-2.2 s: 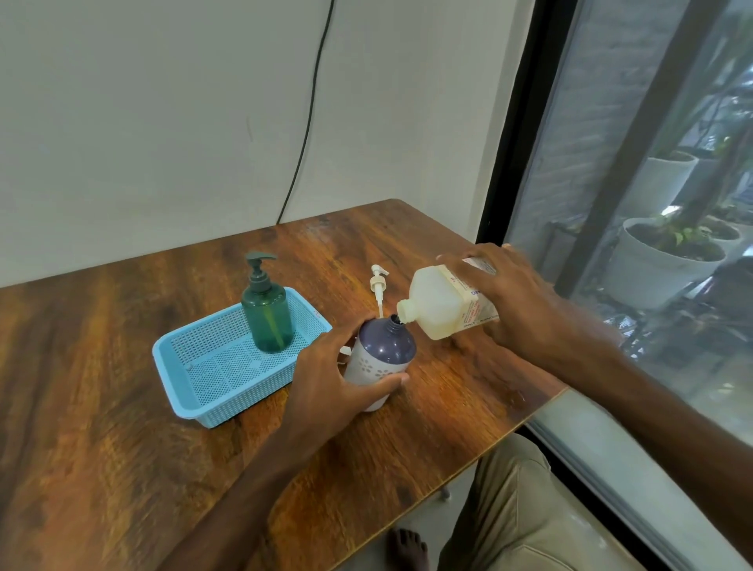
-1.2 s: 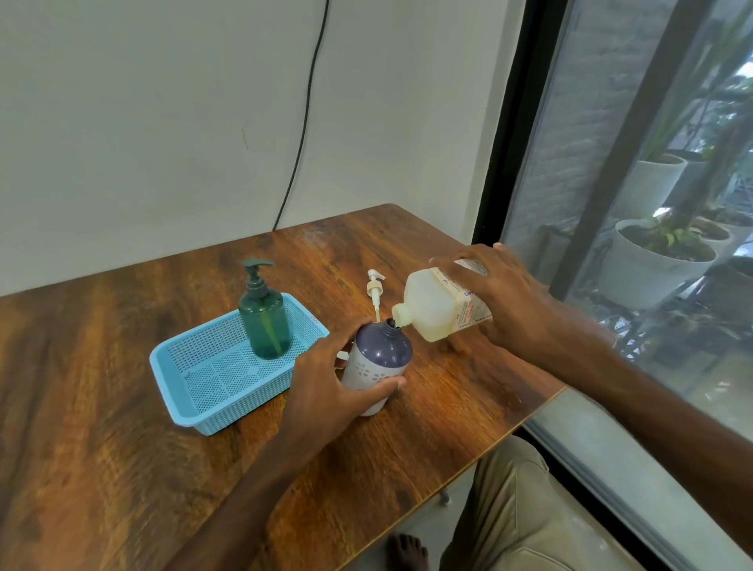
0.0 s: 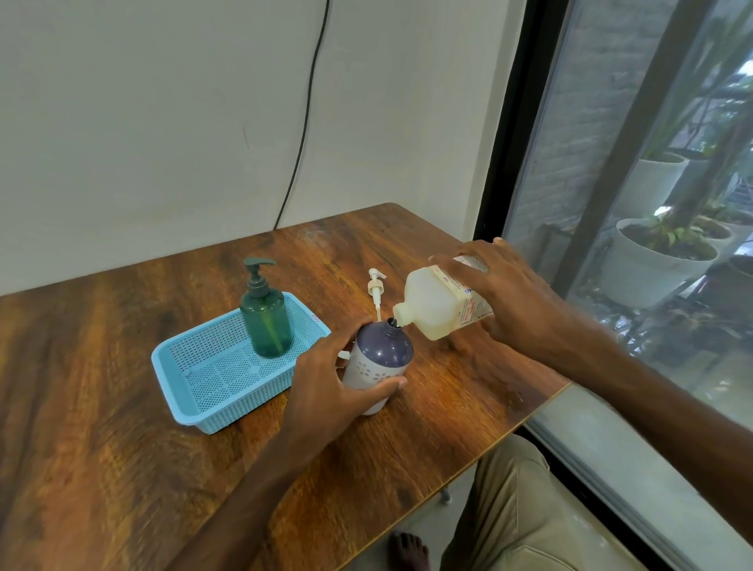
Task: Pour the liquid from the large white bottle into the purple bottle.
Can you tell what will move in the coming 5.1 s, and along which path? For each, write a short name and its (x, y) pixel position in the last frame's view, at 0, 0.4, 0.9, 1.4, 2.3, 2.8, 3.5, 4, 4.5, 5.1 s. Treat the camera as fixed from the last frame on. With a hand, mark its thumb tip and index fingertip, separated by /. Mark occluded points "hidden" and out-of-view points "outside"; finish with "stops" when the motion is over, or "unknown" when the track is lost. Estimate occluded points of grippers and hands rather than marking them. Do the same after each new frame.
right hand: (467, 315)/(437, 260) (465, 314)/(437, 258) (467, 312)/(436, 259) (463, 311)/(434, 257) (465, 310)/(433, 253) (461, 308)/(433, 252) (466, 304)/(430, 249) (468, 305)/(429, 250) (472, 308)/(426, 250) (470, 302)/(422, 248)

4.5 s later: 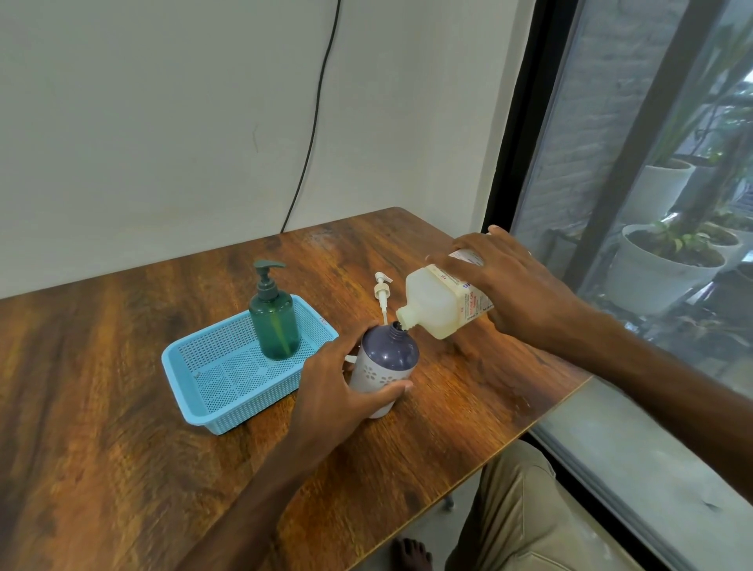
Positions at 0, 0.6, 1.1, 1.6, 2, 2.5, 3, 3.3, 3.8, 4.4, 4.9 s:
large white bottle: (452, 295) (449, 294) (447, 293) (447, 293) (446, 292) (444, 291) (442, 288) (440, 287) (434, 282) (424, 276) (417, 272)
right hand: (480, 312)/(434, 255) (478, 307)/(431, 253) (474, 302)/(425, 252) (469, 302)/(424, 251) (468, 301)/(422, 251) (474, 304)/(423, 252) (469, 297)/(421, 248) (468, 289)/(414, 246) (462, 282)/(408, 243) (450, 279)/(391, 241) (442, 273)/(377, 237)

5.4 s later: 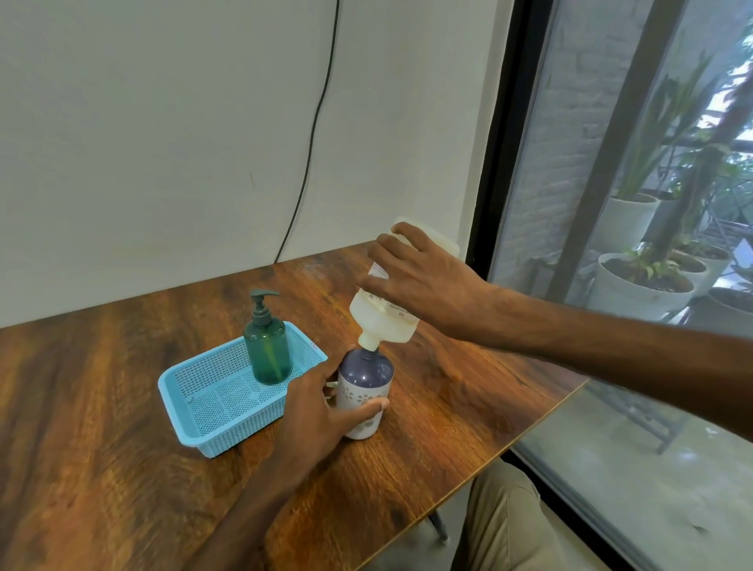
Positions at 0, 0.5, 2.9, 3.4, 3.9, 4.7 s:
large white bottle: (395, 297) (387, 294) hidden hidden (384, 300) (447, 350)
left hand: (386, 408)/(356, 345) (386, 407)/(354, 347) (376, 414)/(341, 358) (377, 413)/(342, 358) (376, 412)/(344, 356) (377, 415)/(349, 354)

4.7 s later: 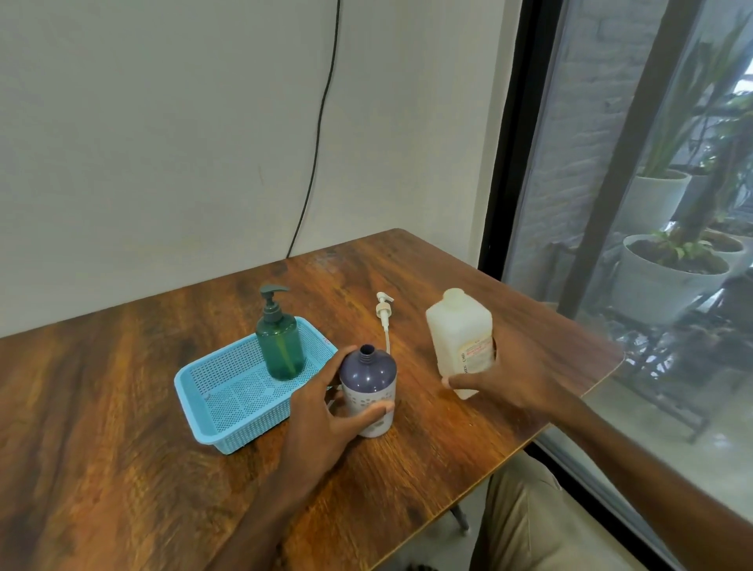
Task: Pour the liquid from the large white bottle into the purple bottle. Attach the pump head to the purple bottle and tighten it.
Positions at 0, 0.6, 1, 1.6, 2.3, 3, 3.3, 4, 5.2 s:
large white bottle: (461, 343) (479, 347) stops
purple bottle with floral label: (369, 392) (371, 390) (371, 390) (371, 390) (369, 395) (368, 403) stops
white pump head with short tube: (332, 394) (332, 394) (335, 403) (332, 397) (416, 260) (362, 357) stops
left hand: (390, 411)/(360, 349) (357, 426)/(332, 377) (323, 410)/(324, 408) (320, 476)/(324, 469) (385, 389)/(349, 338) (386, 388)/(371, 350) (376, 416)/(338, 335) (369, 359)/(365, 346) (380, 365)/(355, 342)
right hand: (443, 381)/(464, 325) (476, 423)/(522, 376) (405, 430)/(420, 392) (392, 411)/(381, 401) (405, 269)/(407, 245) (358, 389)/(359, 341) (345, 393)/(356, 360) (348, 391)/(361, 357) (348, 387)/(358, 358)

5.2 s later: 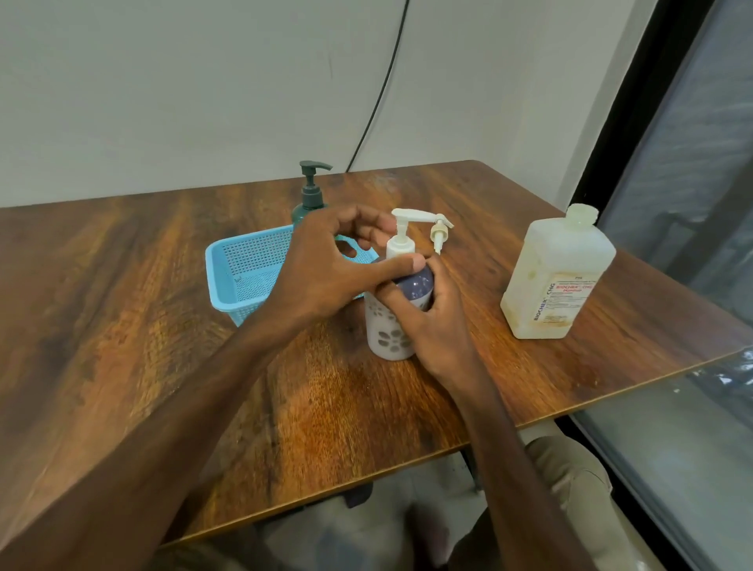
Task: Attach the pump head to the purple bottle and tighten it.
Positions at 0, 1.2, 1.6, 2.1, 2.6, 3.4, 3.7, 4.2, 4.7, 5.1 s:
purple bottle with floral label: (397, 311) (397, 310) (397, 311) (397, 310) (391, 310) (245, 247) (248, 244) (256, 246) stops
white pump head with short tube: (400, 244) (400, 247) (400, 248) (401, 246) (396, 250) (231, 196) (238, 190) (246, 192) stops
green pump bottle: (308, 213) (308, 213) (308, 213) (308, 213) (308, 213) (308, 213) (308, 213) (307, 232) (301, 231) (302, 228)
light blue plastic basket: (280, 271) (280, 271) (280, 271) (280, 271) (299, 274) (291, 269) stops
left hand: (421, 258)/(395, 227) (404, 264)/(395, 232) (424, 255)/(414, 241) (410, 256)/(415, 246) (288, 306)/(264, 248) (253, 307)/(219, 242) (247, 301)/(229, 226) (256, 237)/(247, 192) (275, 239)/(241, 191) (276, 236)/(241, 193)
right hand: (378, 282)/(396, 256) (377, 281)/(395, 247) (381, 282)/(396, 255) (379, 282)/(395, 246) (371, 312)/(402, 247) (217, 242)/(237, 203) (233, 245)/(256, 203) (313, 236)/(315, 200) (299, 230)/(316, 194) (295, 222)/(326, 200)

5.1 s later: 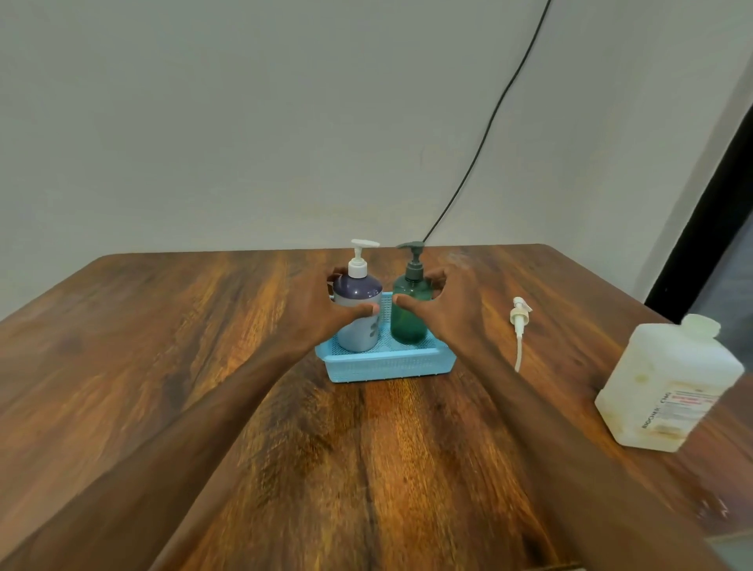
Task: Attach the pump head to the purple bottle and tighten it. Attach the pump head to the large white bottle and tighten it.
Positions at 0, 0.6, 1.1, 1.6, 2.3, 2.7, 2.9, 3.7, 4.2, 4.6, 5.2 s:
large white bottle: (667, 385) (667, 385) (667, 385) (667, 385) (667, 385) (636, 382) (599, 380) (543, 382) (540, 377) stops
cream pump head with long tube: (519, 316) (519, 316) (519, 316) (514, 346) (506, 320) (527, 320) (530, 284) (548, 163) (561, 184) (580, 253) (521, 158)
green pump bottle: (411, 306) (411, 307) (434, 305) stops
left hand: (377, 307)/(348, 266) (379, 311)/(344, 271) (452, 369)/(453, 354) (497, 369)/(493, 356) (516, 331)/(520, 320) (550, 321)/(553, 326) (560, 288)/(549, 267) (576, 163)/(562, 143) (586, 179)/(578, 157) (604, 250)/(610, 239) (540, 150)/(533, 130)
right hand: (394, 296)/(422, 278) (390, 296)/(427, 279) (497, 315)/(520, 305) (507, 346)/(516, 337) (658, 366)/(688, 354) (598, 386)/(674, 367) (564, 388)/(628, 358) (512, 392)/(572, 355) (508, 386)/(568, 347) (505, 382)/(559, 351) (502, 380)/(566, 343)

